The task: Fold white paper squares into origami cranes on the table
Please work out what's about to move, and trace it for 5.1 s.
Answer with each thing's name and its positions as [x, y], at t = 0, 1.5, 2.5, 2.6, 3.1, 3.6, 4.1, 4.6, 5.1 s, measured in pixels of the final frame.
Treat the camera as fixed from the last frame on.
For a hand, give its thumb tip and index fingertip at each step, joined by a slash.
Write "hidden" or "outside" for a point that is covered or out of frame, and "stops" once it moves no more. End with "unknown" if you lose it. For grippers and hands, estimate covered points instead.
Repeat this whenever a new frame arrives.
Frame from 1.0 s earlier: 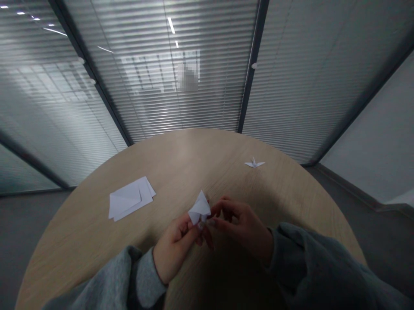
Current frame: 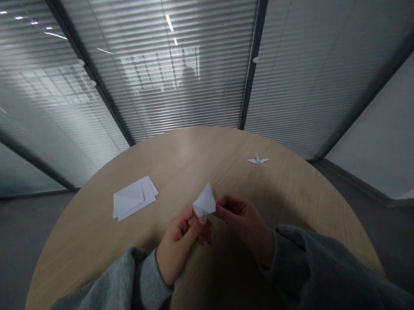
partly folded white origami paper: [205, 203] [206, 204] [207, 208] [207, 209] [207, 209] [206, 209] [205, 210] stops
left hand: [209, 215]/[211, 227] [208, 214]/[212, 225] [215, 225]/[211, 229] [215, 226]/[211, 229] [211, 225]/[208, 234] [211, 221]/[211, 228] [214, 227]/[212, 226] [209, 224]/[209, 229] [209, 225]/[213, 230]

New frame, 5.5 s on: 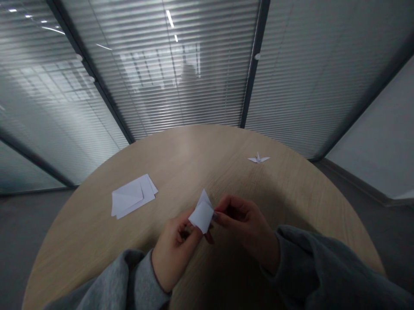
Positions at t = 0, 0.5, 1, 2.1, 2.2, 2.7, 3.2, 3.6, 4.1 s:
partly folded white origami paper: [202, 213] [205, 208] [205, 207] [206, 207] [206, 207] [206, 209] [202, 222] stops
left hand: [207, 224]/[212, 228] [211, 221]/[212, 232] [215, 220]/[209, 229] [210, 222]/[205, 230] [211, 222]/[206, 231] [198, 214]/[199, 216] [205, 220]/[208, 217] [202, 214]/[205, 219] [200, 212]/[206, 216]
right hand: [211, 212]/[220, 219] [212, 209]/[220, 218] [211, 209]/[215, 214] [212, 205]/[218, 214] [213, 204]/[220, 213] [212, 207]/[221, 214] [206, 221]/[218, 226] [204, 218]/[212, 227] [205, 220]/[213, 222]

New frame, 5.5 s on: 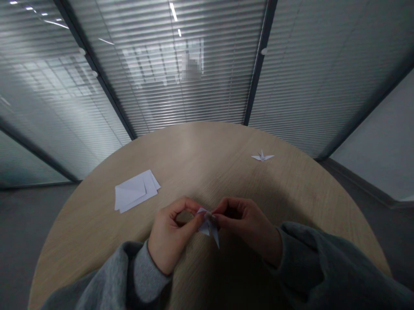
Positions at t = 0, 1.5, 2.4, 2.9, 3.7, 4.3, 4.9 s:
partly folded white origami paper: [208, 224] [209, 226] [207, 224] [208, 219] [213, 214] stops
left hand: [205, 213]/[203, 218] [208, 212]/[204, 223] [205, 209]/[201, 217] [204, 207]/[205, 206] [201, 222]/[214, 218] [201, 216]/[213, 207] [199, 214]/[214, 210]
right hand: [206, 219]/[214, 220] [206, 218]/[214, 222] [208, 216]/[215, 222] [210, 208]/[215, 216] [222, 211]/[218, 211] [219, 209]/[218, 209] [218, 206]/[220, 207]

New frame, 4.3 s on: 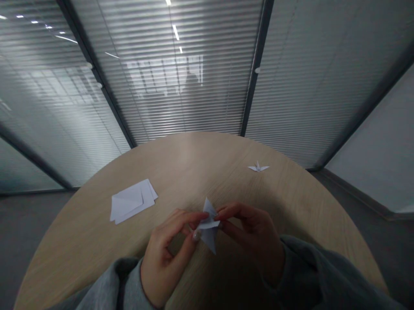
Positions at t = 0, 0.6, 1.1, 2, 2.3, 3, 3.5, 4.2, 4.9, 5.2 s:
partly folded white origami paper: [209, 226] [212, 227] [212, 230] [216, 229] [216, 228] [211, 219] [209, 221] [202, 221] [200, 221] [199, 220]
left hand: [198, 229]/[210, 219] [196, 227]/[211, 223] [205, 230]/[216, 228] [208, 232]/[215, 219] [210, 234]/[215, 221] [206, 227]/[206, 209] [208, 232]/[204, 223] [210, 228]/[198, 222] [207, 225]/[196, 220] [208, 225]/[196, 218]
right hand: [216, 221]/[215, 221] [215, 218]/[217, 219] [214, 221]/[219, 215] [215, 221]/[225, 214] [213, 225]/[222, 216] [213, 223]/[218, 211] [211, 227]/[214, 215] [218, 231]/[205, 216] [213, 230]/[201, 213] [212, 229]/[200, 212]

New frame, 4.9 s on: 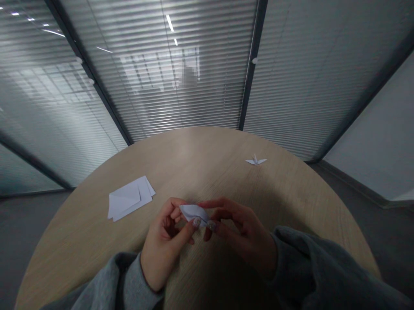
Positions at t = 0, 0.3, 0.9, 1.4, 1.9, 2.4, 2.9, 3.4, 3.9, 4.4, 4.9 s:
partly folded white origami paper: [195, 215] [194, 215] [189, 210] [190, 211] [190, 210] [187, 212] [188, 209] [191, 211] [191, 210] [184, 205] [190, 209]
left hand: [203, 219]/[192, 215] [203, 219]/[191, 213] [197, 213]/[184, 206] [196, 215]/[186, 205] [197, 215]/[185, 201] [197, 215]/[184, 194] [194, 211]/[182, 191] [198, 220]/[184, 193] [197, 216]/[183, 192] [191, 207]/[176, 187] [195, 213]/[183, 191]
right hand: [209, 224]/[196, 207] [208, 222]/[196, 206] [209, 213]/[202, 209] [203, 216]/[206, 228] [202, 215]/[209, 227] [203, 215]/[204, 229] [203, 213]/[204, 229] [200, 219]/[206, 225] [201, 218]/[207, 227] [203, 214]/[207, 224] [203, 219]/[208, 228]

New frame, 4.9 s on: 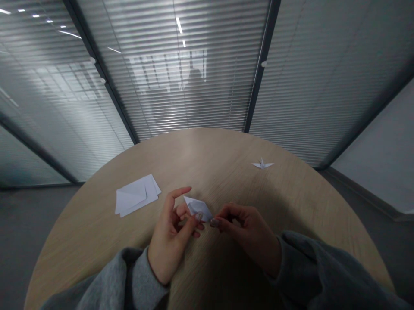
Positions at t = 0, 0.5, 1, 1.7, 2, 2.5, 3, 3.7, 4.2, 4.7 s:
partly folded white origami paper: [198, 209] [202, 212] [206, 211] [212, 219] [210, 221] [216, 228] stops
left hand: [203, 214]/[191, 191] [205, 216]/[192, 191] [202, 216]/[193, 191] [201, 222]/[199, 195] [199, 221]/[197, 197] [204, 227]/[204, 201] [205, 227]/[205, 201] [208, 229]/[208, 202] [215, 230]/[209, 227] [214, 230]/[204, 246]
right hand: [210, 220]/[214, 229] [207, 222]/[212, 230] [207, 222]/[216, 229] [221, 218]/[219, 219] [216, 222]/[218, 224] [220, 218]/[225, 229] [218, 219]/[219, 227] [215, 221]/[218, 228] [218, 219]/[223, 229] [217, 224]/[219, 227]

